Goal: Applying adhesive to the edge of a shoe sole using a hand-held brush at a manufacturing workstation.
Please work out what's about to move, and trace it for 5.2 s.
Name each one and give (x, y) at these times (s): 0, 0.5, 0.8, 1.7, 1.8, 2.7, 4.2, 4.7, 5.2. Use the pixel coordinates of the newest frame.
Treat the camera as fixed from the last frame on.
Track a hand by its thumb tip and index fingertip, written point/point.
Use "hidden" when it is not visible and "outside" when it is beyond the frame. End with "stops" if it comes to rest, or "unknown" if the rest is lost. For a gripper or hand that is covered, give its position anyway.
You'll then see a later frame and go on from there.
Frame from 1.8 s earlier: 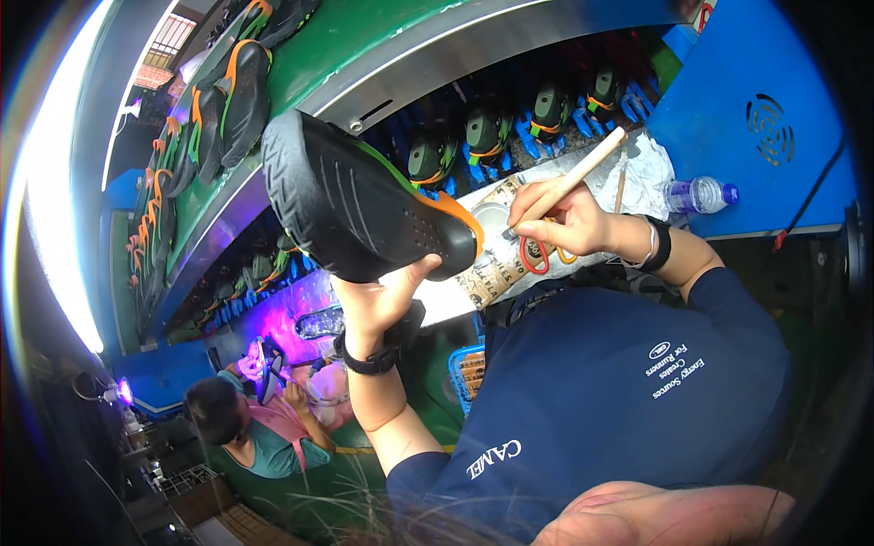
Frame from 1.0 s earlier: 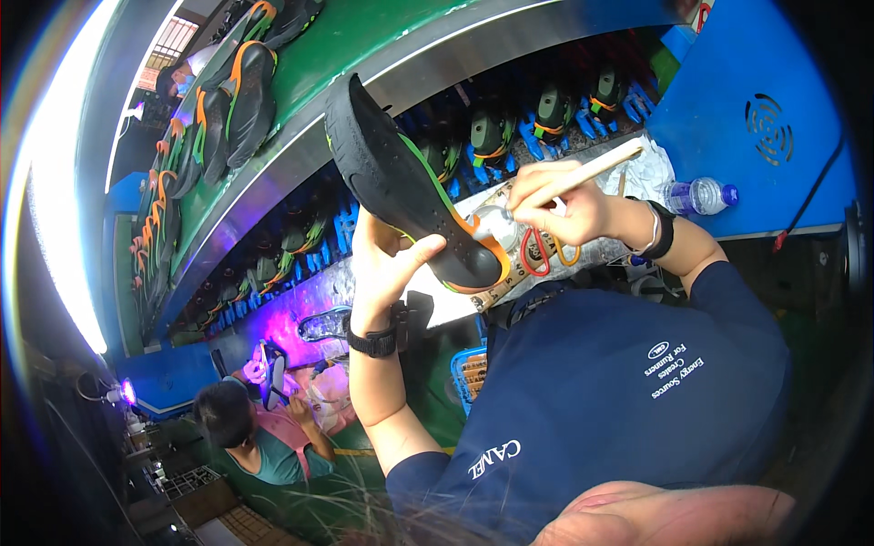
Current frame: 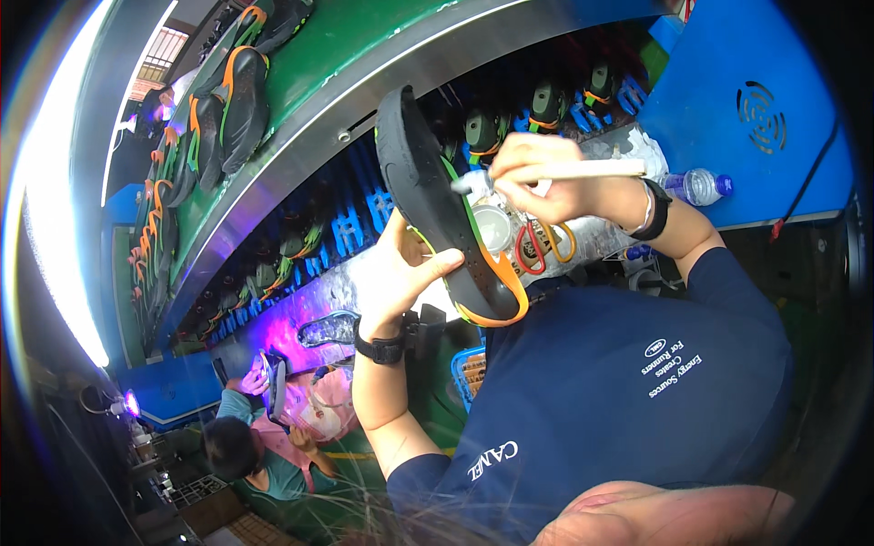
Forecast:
wooden-handled adhesive brush: (549, 172) (604, 208) (737, 197) (752, 228) (746, 223) (648, 264) (506, 261) (489, 274) (484, 292)
black sole with orange and green trim: (440, 212) (454, 186) outside outside stops
left hand: (461, 255)/(430, 194) (461, 224)/(428, 159) outside outside (275, 26)/(258, 27) outside unknown
right hand: (508, 188)/(504, 188) (572, 240)/(570, 239) (721, 193)/(719, 186) (730, 214)/(725, 210) (724, 209)/(719, 205) (625, 258)/(626, 252) (479, 275)/(476, 271) (464, 286)/(459, 283) (462, 307)/(461, 303)

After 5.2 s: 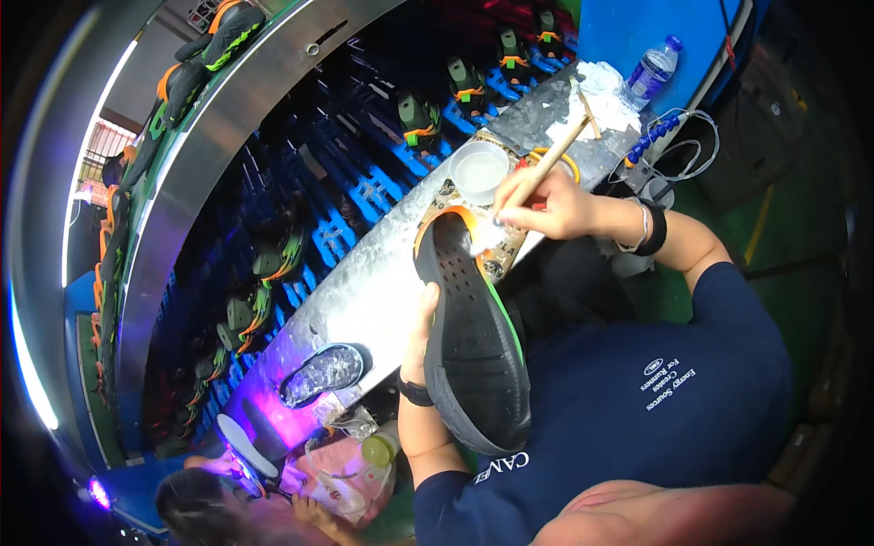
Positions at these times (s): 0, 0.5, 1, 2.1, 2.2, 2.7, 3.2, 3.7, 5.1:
wooden-handled adhesive brush: (530, 183) (555, 193) (627, 212) (737, 141) (733, 145) (717, 149) (731, 176) (717, 177) (729, 197)
black sole with orange and green trim: hidden (501, 339) (532, 284) outside stops
right hand: (507, 219)/(503, 215) (529, 229)/(528, 223) (607, 255)/(604, 251) (723, 134)/(719, 123) (722, 139)/(718, 129) (710, 150)/(705, 140) (725, 178)/(719, 166) (719, 172)/(708, 158) (728, 199)/(719, 184)

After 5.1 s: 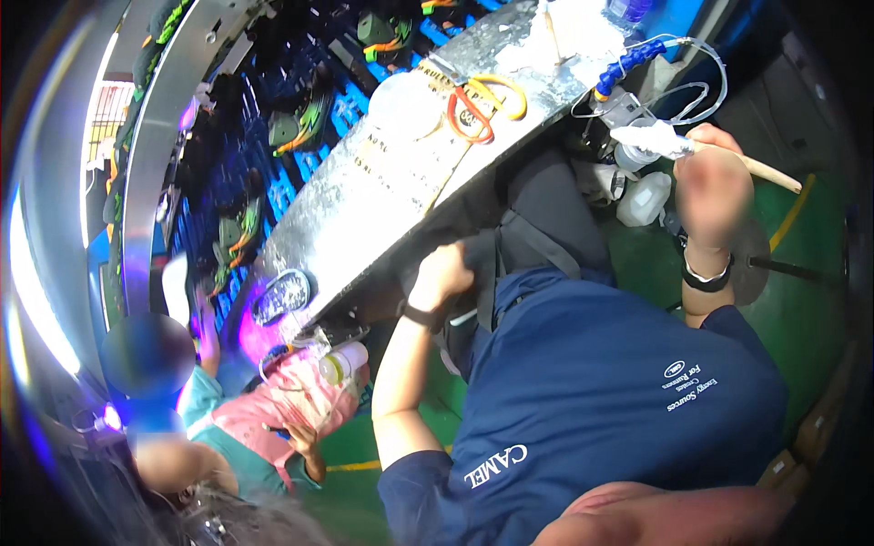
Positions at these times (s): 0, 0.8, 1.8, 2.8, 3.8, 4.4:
wooden-handled adhesive brush: (707, 153) outside (573, 89) (492, 53) (594, 22) (605, 40)
left hand: (463, 267)/(463, 251) (511, 208)/(512, 206) (186, 68)/(163, 61) (144, 103)/(133, 111) (144, 78)/(136, 85) (125, 18)/(123, 26)
right hand: (706, 156)/(694, 131) outside (531, 93)/(522, 80) (461, 63)/(459, 54) (580, 16)/(577, 13) (583, 33)/(580, 28)

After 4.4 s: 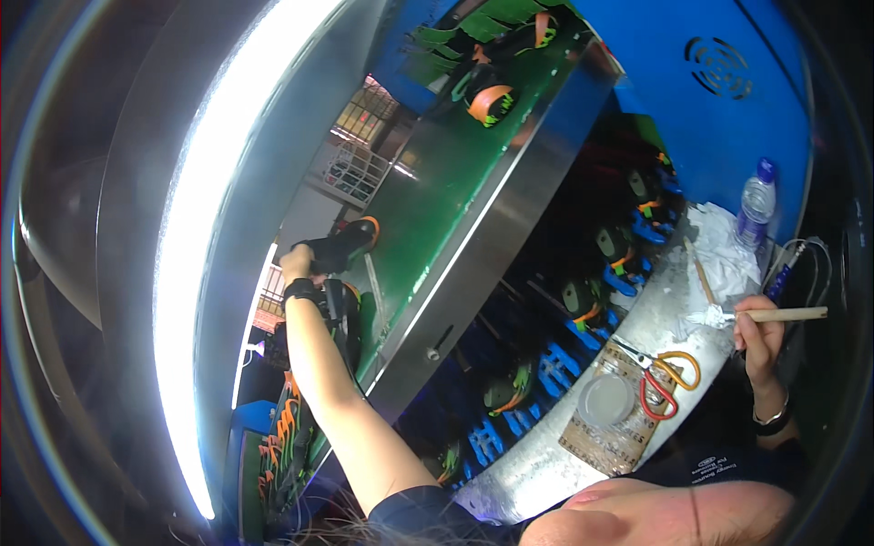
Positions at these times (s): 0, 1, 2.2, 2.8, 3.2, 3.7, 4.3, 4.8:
wooden-handled adhesive brush: (758, 315) (705, 390) (630, 348) (636, 364) (622, 401) (632, 406) (639, 410) (637, 423)
black sole with orange and green trim: (335, 247) (641, 475) (553, 503) (563, 502) (573, 506) (573, 508) (582, 504) (586, 497)
left hand: (304, 256)/(302, 262) (557, 498)/(591, 470) (536, 483)/(579, 466) (552, 484)/(579, 475) (555, 486)/(584, 475) (557, 486)/(583, 468) (560, 483)/(574, 459) (563, 480)/(565, 447)
right hand: (744, 317)/(741, 310) (684, 391)/(668, 380) (620, 368)/(622, 363) (620, 390)/(617, 385) (609, 423)/(603, 421) (619, 428)/(615, 426) (620, 436)/(616, 433) (618, 446)/(614, 443)

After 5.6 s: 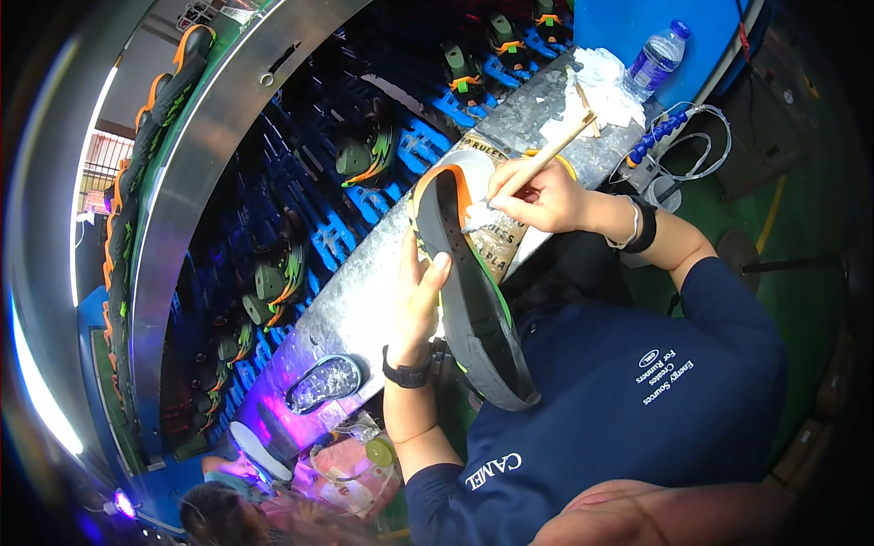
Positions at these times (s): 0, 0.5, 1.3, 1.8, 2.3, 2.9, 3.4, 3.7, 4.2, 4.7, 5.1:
wooden-handled adhesive brush: (530, 169) (537, 204) (550, 159) (683, 136) (719, 156) (706, 154) (719, 155) (678, 140) (517, 138) (511, 136) (548, 130)
black sole with orange and green trim: (470, 289) (461, 288) (457, 286) (375, 230) outside outside outside outside hidden hidden hidden
black sole with orange and green trim: (193, 59) (193, 59) (193, 59) (193, 59) (193, 59) (192, 47) (143, 43) (159, 112) (434, 296) (372, 247) (365, 191)
left hand: (444, 258)/(427, 218) (436, 257)/(418, 216) (431, 255)/(409, 216) (335, 231)/(315, 171) outside (207, 44)/(162, 93) (165, 3)/(108, 49) (165, 87)/(171, 76) (414, 313)/(438, 271) (376, 290)/(361, 247) (418, 244)/(382, 203)
right hand: (500, 200)/(496, 198) (507, 238)/(507, 238) (507, 186)/(506, 181) (637, 149)/(630, 144) (693, 153)/(688, 149) (692, 154)/(686, 150) (697, 160)/(688, 152) (650, 149)/(642, 143) (498, 159)/(500, 159) (498, 159)/(499, 155) (511, 175)/(506, 166)

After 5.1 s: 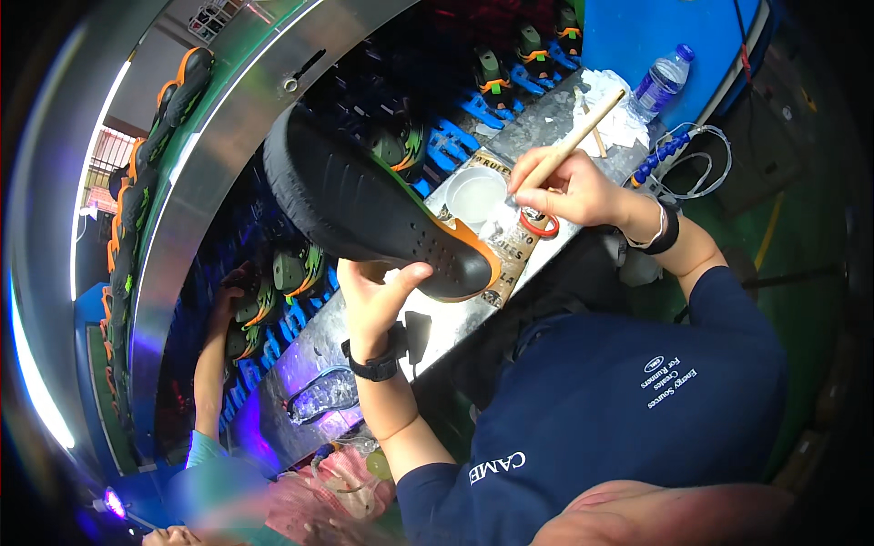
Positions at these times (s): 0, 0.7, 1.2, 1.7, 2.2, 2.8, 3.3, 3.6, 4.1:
wooden-handled adhesive brush: (557, 157) (557, 187) (564, 188) (563, 195) (565, 146) (571, 205) (631, 197) (727, 171) (713, 171)
black sole with orange and green trim: (376, 212) (372, 214) (372, 214) (408, 202) (447, 213) (443, 206) (456, 174) outside outside
left hand: (428, 267)/(393, 226) (451, 275)/(417, 236) (452, 278)/(408, 233) (444, 252)/(409, 206) (471, 266)/(444, 215) (477, 255)/(445, 205) (489, 207)/(444, 154) outside (200, 55)/(169, 91)
right hand: (520, 201)/(515, 192) (527, 227)/(523, 220) (534, 226)/(532, 221) (529, 230)/(529, 229) (510, 176)/(508, 173) (523, 215)/(525, 214) (605, 226)/(602, 223) (711, 172)/(706, 161) (698, 168)/(693, 164)

